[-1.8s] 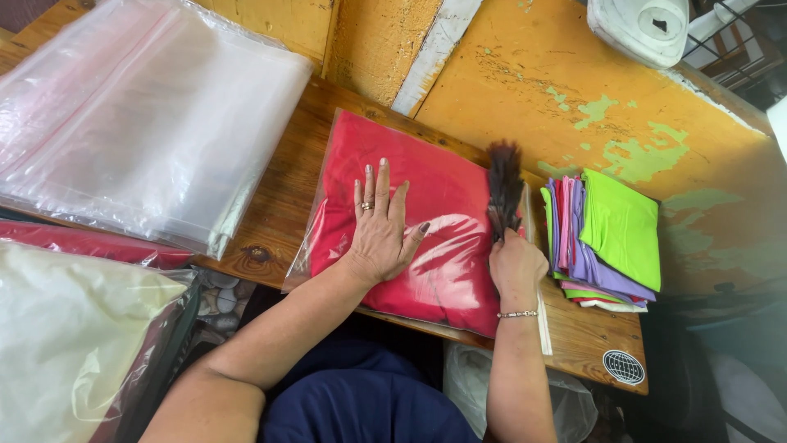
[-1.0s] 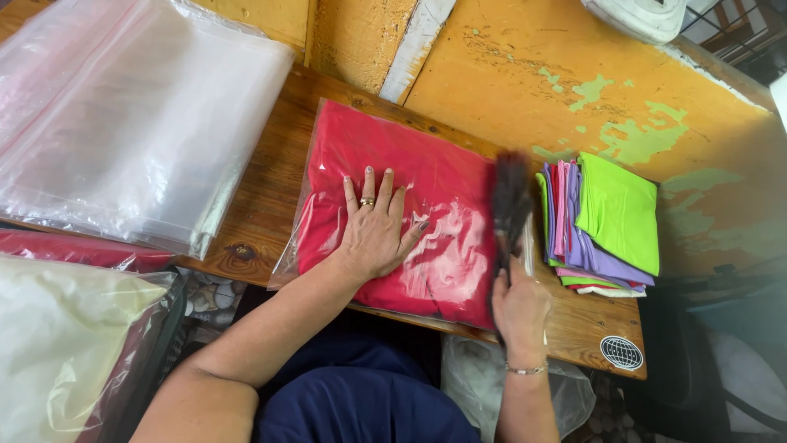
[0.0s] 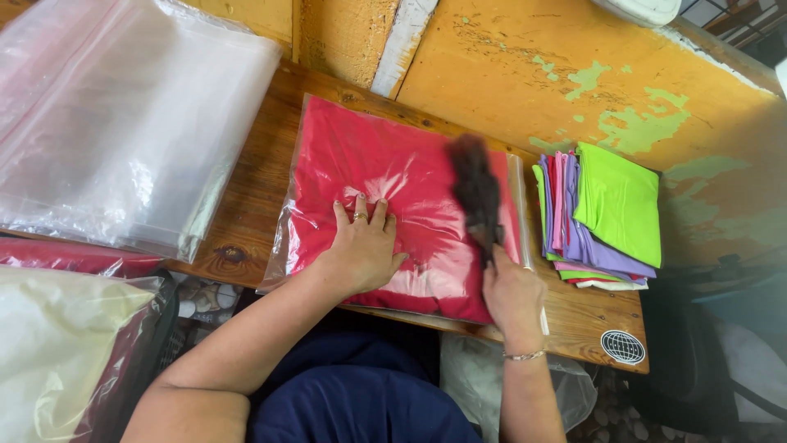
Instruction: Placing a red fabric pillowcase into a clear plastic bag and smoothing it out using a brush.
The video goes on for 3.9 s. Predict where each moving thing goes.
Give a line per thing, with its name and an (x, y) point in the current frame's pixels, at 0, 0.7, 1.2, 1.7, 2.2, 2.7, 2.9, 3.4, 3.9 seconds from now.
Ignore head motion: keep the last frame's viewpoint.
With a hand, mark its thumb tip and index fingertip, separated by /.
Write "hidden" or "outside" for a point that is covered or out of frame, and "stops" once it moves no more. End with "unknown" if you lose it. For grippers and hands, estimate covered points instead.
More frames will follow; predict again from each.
red pillowcase in clear plastic bag: (401, 214) (407, 214) (412, 218) (438, 199) (448, 151) (410, 185) (409, 202) (414, 206) (418, 210)
dark feather brush: (480, 207) (485, 228) (491, 252) (480, 269) (466, 254) (526, 239) (525, 194) (468, 183) (387, 186)
left hand: (408, 252)/(392, 215) (400, 233)/(403, 223) (418, 147)/(399, 115) (479, 141)/(477, 135) (440, 200)/(455, 183) (407, 203)/(386, 165) (400, 232)/(385, 200) (420, 213)/(392, 171) (419, 215)/(393, 170)
right hand: (490, 266)/(494, 247) (498, 289)/(499, 263) (535, 321)/(530, 296) (539, 340)/(534, 316) (497, 297)/(494, 273) (570, 326)/(570, 303) (526, 250)/(529, 236) (475, 239)/(480, 232) (418, 252)/(426, 251)

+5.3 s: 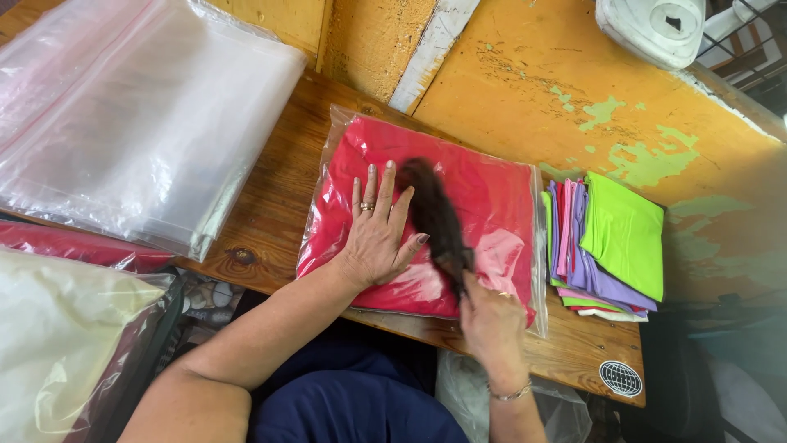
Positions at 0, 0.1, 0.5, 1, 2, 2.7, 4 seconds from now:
red pillowcase in clear plastic bag: (425, 221) (425, 222) (426, 222) (424, 220) (406, 222) (403, 219) (388, 219)
dark feather brush: (440, 228) (500, 225) (433, 223) (500, 213) (453, 211) (465, 235) (531, 242)
left hand: (426, 235)/(411, 189) (429, 235)/(411, 189) (428, 253)/(409, 201) (427, 255)/(408, 202) (415, 260)/(404, 221) (414, 255)/(406, 216) (400, 258)/(391, 218)
right hand: (464, 298)/(467, 273) (501, 281)/(502, 269) (450, 296)/(448, 272) (499, 267)/(500, 254) (472, 270)/(471, 253) (481, 305)/(484, 282) (498, 284)/(525, 270)

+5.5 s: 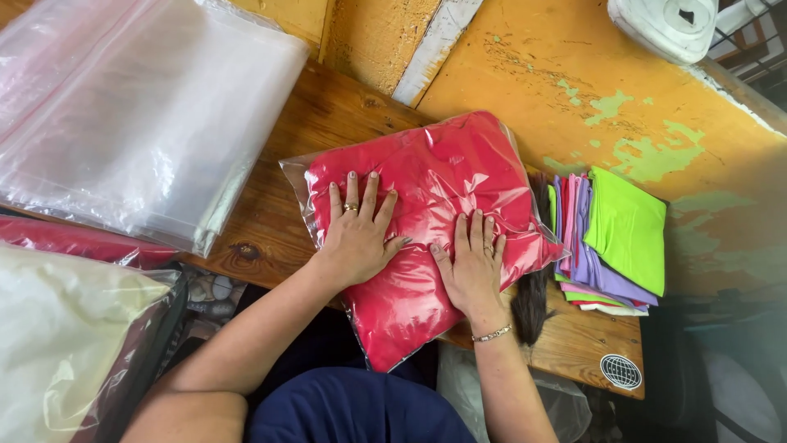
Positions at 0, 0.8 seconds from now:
left hand: (406, 239)/(393, 193) (411, 239)/(380, 203)
right hand: (434, 245)/(461, 217) (460, 249)/(484, 222)

